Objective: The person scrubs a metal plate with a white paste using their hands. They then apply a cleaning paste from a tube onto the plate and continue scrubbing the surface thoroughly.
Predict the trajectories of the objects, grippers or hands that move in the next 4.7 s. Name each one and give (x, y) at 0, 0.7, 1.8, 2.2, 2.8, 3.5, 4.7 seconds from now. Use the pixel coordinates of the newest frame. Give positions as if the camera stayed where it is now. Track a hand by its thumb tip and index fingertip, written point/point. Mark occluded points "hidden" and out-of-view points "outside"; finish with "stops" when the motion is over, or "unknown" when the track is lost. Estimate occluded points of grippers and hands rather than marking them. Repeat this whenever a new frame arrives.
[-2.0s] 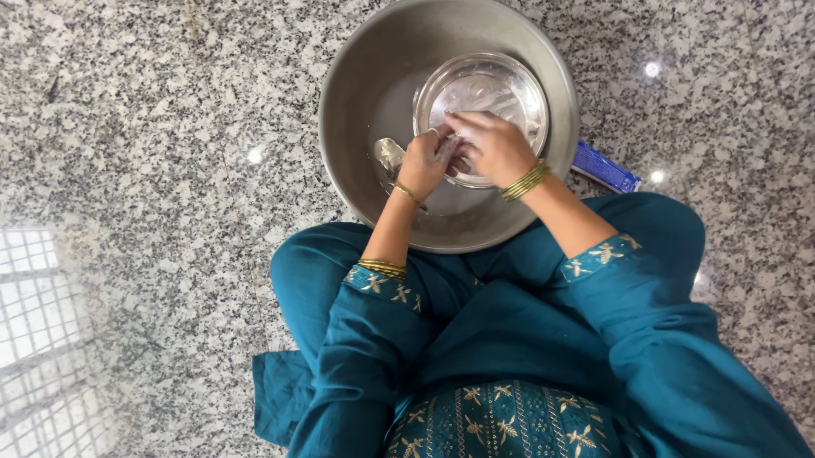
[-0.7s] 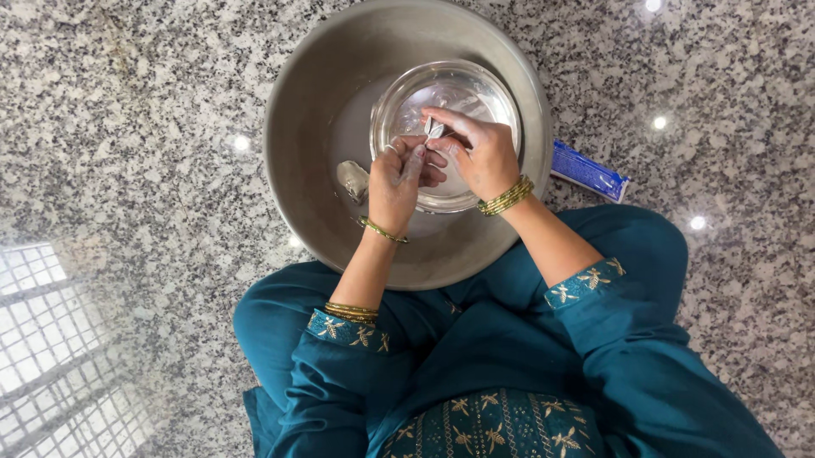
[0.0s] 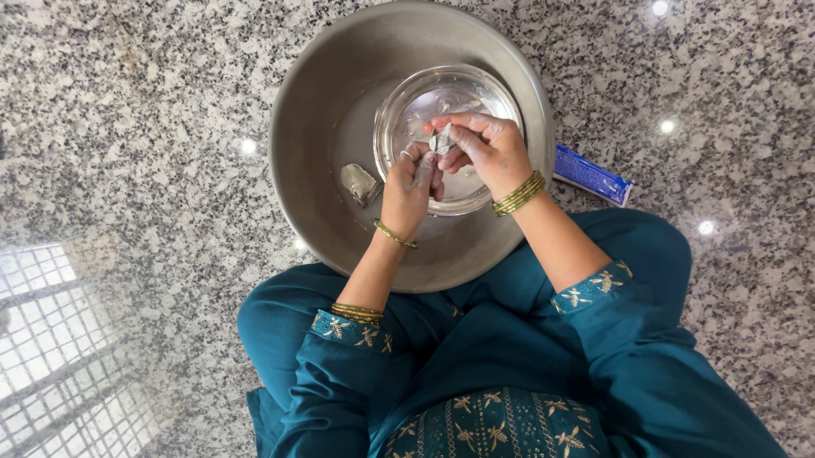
round silver plate: (450, 139) (450, 139) (408, 111) (377, 96) (460, 135) (383, 106) (362, 96)
left hand: (432, 157)/(439, 162) (390, 133)/(410, 152) (365, 129)/(367, 139) (326, 133)/(334, 141) (393, 162)/(393, 145) (326, 160)/(319, 133) (312, 148)/(307, 131)
right hand: (454, 129)/(440, 125) (451, 123)/(443, 124) (408, 186)/(400, 185) (457, 118)/(465, 115) (448, 138)/(442, 131) (446, 145)/(441, 142) (561, 112)/(583, 98)

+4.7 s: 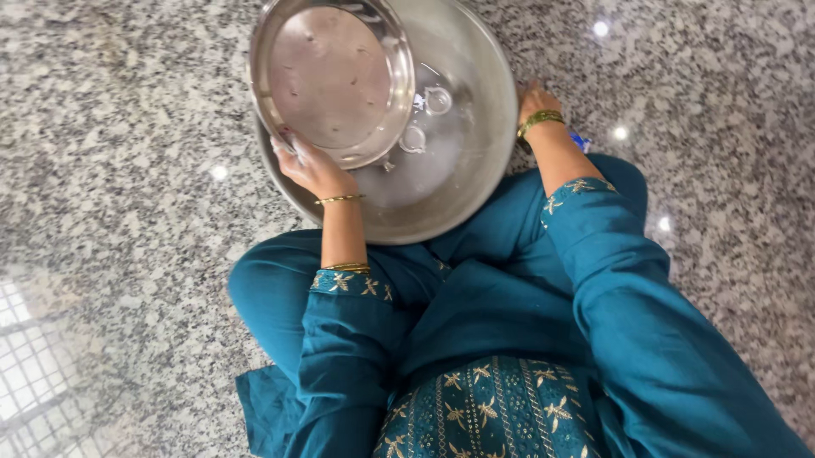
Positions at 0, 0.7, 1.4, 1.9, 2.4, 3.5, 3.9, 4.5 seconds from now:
round silver plate: (332, 76) (331, 88) (328, 91) (359, 89) (367, 94) (378, 98) stops
blue and red toothpaste tube: (578, 141) (560, 117) (531, 80) (489, 136) (476, 148) (478, 131) (480, 125) (481, 123)
left hand: (286, 131)/(280, 117) (292, 138)/(287, 127) (296, 143)/(293, 133) (312, 134)/(318, 126) (321, 130)/(327, 124) (332, 126)/(318, 108) stops
right hand: (515, 97)/(533, 84) (548, 82)/(546, 70) (523, 57)/(524, 39) (457, 111)/(454, 94) (442, 115)/(440, 107) (451, 85)/(446, 101) (454, 74)/(450, 98) (454, 74)/(450, 96)

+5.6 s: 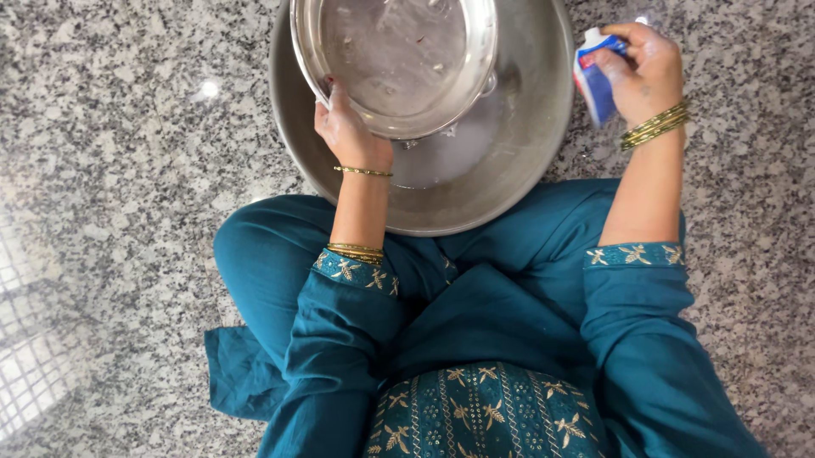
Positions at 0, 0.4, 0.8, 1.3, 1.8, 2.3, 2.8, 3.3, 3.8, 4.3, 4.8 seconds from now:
round silver plate: (393, 43) (393, 43) (395, 42) (396, 40) (402, 47) (402, 47) (405, 50) (406, 54) (415, 66) (411, 53) (406, 52)
blue and red toothpaste tube: (595, 78) (596, 75) (583, 66) (569, 62) (566, 66) (559, 68) (581, 101) (600, 126) stops
left hand: (335, 80)/(340, 72) (339, 82)/(341, 70) (340, 82)/(343, 71) (339, 80)/(343, 71) (345, 83)/(348, 72) (346, 86)/(348, 73) (347, 85)/(351, 76) (350, 91)/(354, 82) (351, 83)/(357, 69) (346, 82)/(351, 65) (344, 81)/(357, 59)
right hand: (600, 55)/(604, 32) (589, 69)/(598, 40) (573, 61)/(580, 29) (561, 55)/(564, 12) (557, 63)/(560, 34) (553, 62)/(554, 41) (570, 65)/(584, 39) (621, 60)/(634, 45) (516, 64)/(511, 67) (655, 26)/(653, 20) (586, 77)/(591, 72)

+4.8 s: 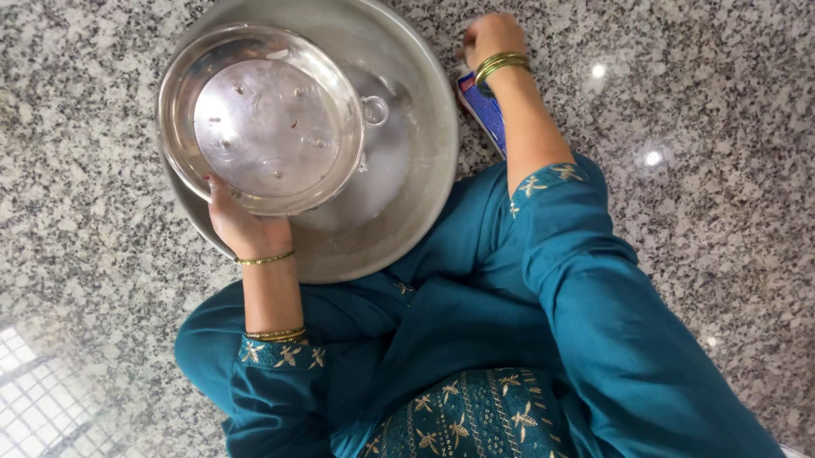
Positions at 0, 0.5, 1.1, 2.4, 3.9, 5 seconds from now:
round silver plate: (261, 120) (267, 116) (263, 122) (307, 117) (310, 108) (306, 114)
left hand: (212, 176)/(220, 147) (218, 173)/(223, 152) (217, 177)/(218, 157) (258, 171)/(249, 154) (246, 157)/(259, 156) (243, 169)/(257, 159)
right hand: (466, 48)/(469, 40) (464, 58)/(464, 57) (444, 33)/(444, 28) (306, 162)/(297, 79) (331, 188)/(287, 183) (315, 165)/(275, 148)

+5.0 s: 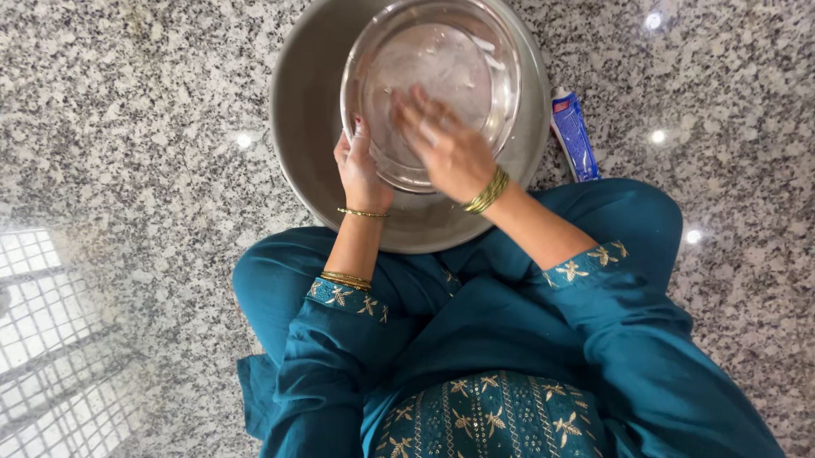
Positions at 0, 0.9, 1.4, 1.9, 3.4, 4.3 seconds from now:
round silver plate: (430, 93) (378, 83) (364, 85) (379, 73) (390, 80) (393, 86)
left hand: (360, 124)/(372, 119) (321, 116)/(328, 106) (303, 111)/(316, 90) (333, 120)/(344, 111) (332, 124)/(337, 124) (342, 131)/(357, 113)
right hand: (424, 140)/(397, 113) (425, 149)/(430, 90) (432, 148)/(425, 142) (424, 139)/(413, 134) (424, 183)/(394, 155) (421, 171)/(411, 165)

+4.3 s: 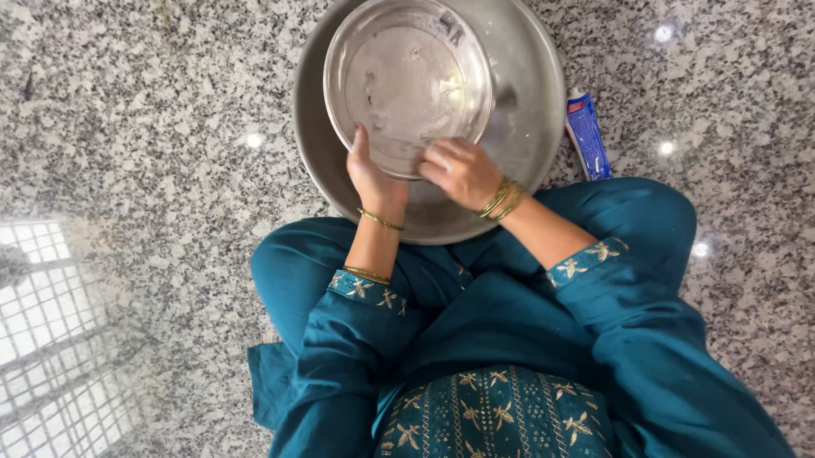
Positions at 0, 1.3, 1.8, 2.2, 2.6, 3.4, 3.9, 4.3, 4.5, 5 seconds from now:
round silver plate: (409, 87) (398, 77) (383, 76) (397, 67) (388, 59) (398, 69) (394, 71) (395, 76) (413, 77) (437, 90)
left hand: (357, 129)/(373, 112) (344, 120)/(344, 111) (329, 123)/(338, 105) (374, 129)/(389, 116) (344, 126)/(363, 106) (338, 126)/(350, 127) (333, 125)/(346, 105) (337, 129)/(351, 107) (343, 127)/(359, 109) (381, 125)/(393, 117)
right hand: (433, 170)/(424, 165) (462, 140)/(446, 105) (428, 169)/(415, 148) (449, 146)/(437, 139) (471, 122)/(450, 102) (459, 156)/(429, 118) (460, 147)/(441, 115) (470, 143)/(452, 119) (430, 202)/(391, 170) (425, 173)/(405, 158)

